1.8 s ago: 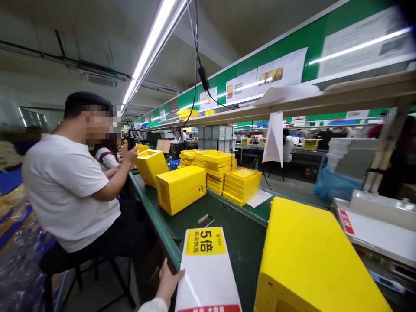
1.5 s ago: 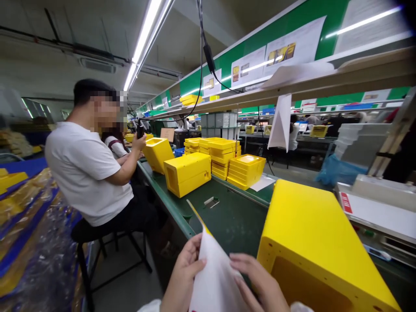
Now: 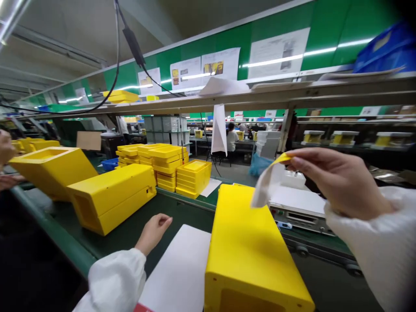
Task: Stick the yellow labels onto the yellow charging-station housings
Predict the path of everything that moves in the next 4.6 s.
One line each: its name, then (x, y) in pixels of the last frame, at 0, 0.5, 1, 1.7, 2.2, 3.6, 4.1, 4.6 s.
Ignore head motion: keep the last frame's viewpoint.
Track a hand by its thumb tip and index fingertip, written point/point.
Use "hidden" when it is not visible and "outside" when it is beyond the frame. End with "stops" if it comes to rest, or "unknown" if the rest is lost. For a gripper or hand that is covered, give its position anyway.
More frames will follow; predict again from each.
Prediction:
yellow printed label: (268, 179) (250, 182) (284, 207) (248, 206) (247, 204) (247, 205) (245, 210) (248, 217)
left hand: (177, 218)/(173, 222) (245, 215)/(248, 198) (238, 200)/(228, 200) (231, 218)/(219, 221) (230, 215)/(218, 219) (231, 217)/(219, 220) (229, 215)/(216, 211) (206, 240)/(203, 232)
right hand: (292, 160)/(287, 157) (301, 225)/(293, 220) (277, 211)/(277, 213) (270, 224)/(285, 238) (266, 221)/(281, 233) (266, 224)/(280, 235) (269, 224)/(284, 230) (233, 196)/(230, 188)

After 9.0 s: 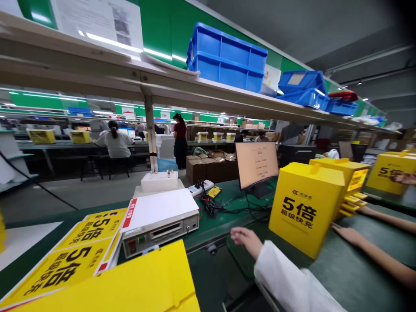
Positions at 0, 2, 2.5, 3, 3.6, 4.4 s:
yellow charging-station housing: (130, 288) (130, 288) (130, 288) (130, 288) (130, 288) outside
black power cable: hidden hidden hidden (247, 238) outside outside
right hand: (230, 233)/(228, 234) (233, 237)/(230, 236) (263, 230)/(264, 231) (246, 242)/(242, 237) outside/(218, 280) outside

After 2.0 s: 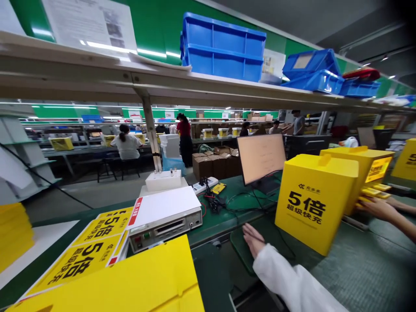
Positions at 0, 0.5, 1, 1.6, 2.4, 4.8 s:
yellow charging-station housing: (130, 284) (130, 284) (130, 284) (130, 284) outside hidden
black power cable: hidden hidden (247, 234) outside outside hidden
right hand: (235, 234)/(233, 232) (266, 227)/(268, 228) (247, 239)/(243, 233) outside/(207, 279) outside unknown

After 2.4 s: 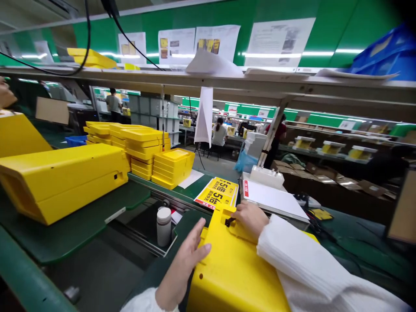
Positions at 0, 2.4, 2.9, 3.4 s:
yellow charging-station housing: (240, 264) hidden (259, 270) (256, 255)

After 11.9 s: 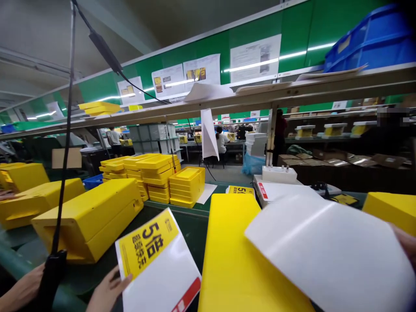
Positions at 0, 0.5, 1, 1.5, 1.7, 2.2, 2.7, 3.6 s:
yellow printed label: hidden (311, 203) (274, 224) (241, 200) (241, 203) (240, 219) stops
left hand: (138, 271)/(127, 263) (217, 233)/(212, 219) unknown

